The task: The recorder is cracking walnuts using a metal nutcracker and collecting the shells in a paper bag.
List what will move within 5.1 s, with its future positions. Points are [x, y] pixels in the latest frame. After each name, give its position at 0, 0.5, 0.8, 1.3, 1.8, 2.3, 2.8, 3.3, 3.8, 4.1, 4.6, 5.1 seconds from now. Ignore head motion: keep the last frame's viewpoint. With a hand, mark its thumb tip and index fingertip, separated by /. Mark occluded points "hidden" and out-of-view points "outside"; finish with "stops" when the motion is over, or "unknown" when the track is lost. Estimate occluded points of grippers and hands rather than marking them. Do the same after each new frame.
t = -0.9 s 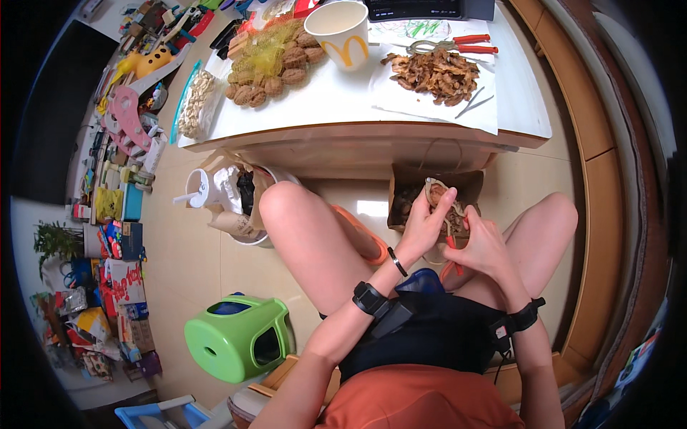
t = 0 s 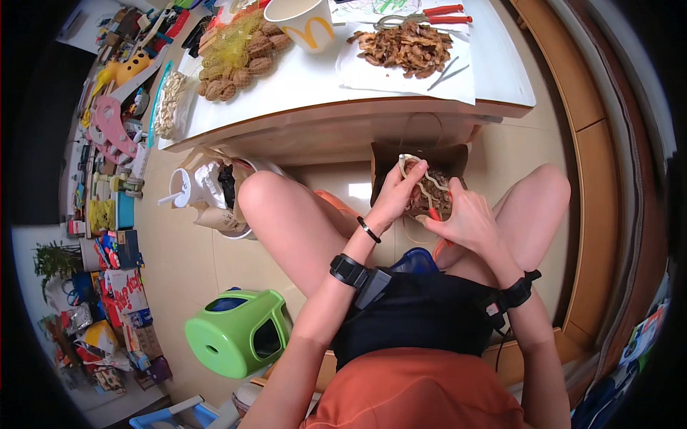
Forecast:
metal nutcracker with red handles: [430, 198] [432, 205] [434, 210] [496, 118] [493, 66] stops
walnut: [411, 167] [418, 174] [419, 176] [402, 164] [413, 164] [417, 163] [415, 167] [416, 160] [416, 155] [422, 159] [424, 149] [425, 155]
left hand: [423, 163]/[423, 172] [433, 169]/[430, 182] [433, 171]/[429, 183] [394, 148]/[411, 161] [403, 158]/[417, 154] [421, 172]/[418, 156] [418, 177]/[420, 150] [416, 169]/[418, 150] [412, 159]/[413, 145] [417, 154]/[418, 148] [418, 150]/[420, 143] [415, 147]/[428, 144]
right hand: [432, 218]/[456, 199] [432, 225]/[453, 211] [429, 224]/[447, 216] [507, 129]/[508, 138] [492, 106]/[491, 97] [429, 156]/[419, 155] [431, 165]/[425, 157] [431, 152]/[425, 152] [423, 160]/[415, 158] [424, 163]/[422, 155] [432, 156]/[428, 142] [494, 129]/[508, 107]

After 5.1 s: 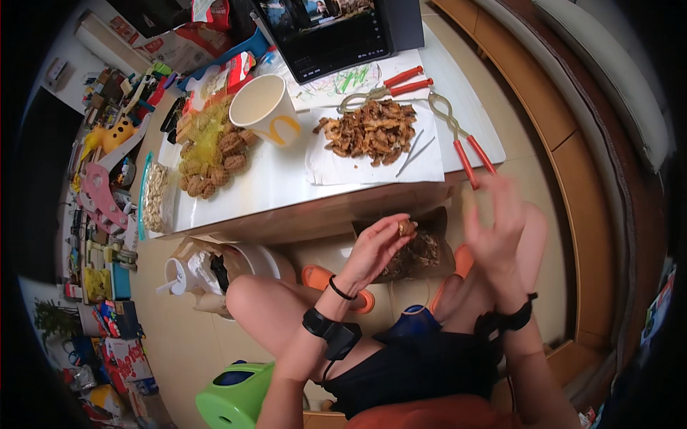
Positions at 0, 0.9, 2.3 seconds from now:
metal nutcracker with red handles: [458, 131] [439, 249] [417, 269]
walnut: [406, 227] [396, 231] [401, 243]
left hand: [395, 223]/[408, 215] [385, 213]/[411, 225] [417, 241]/[420, 248]
right hand: [469, 197]/[480, 173] [441, 275]/[454, 271] [417, 287]/[426, 251]

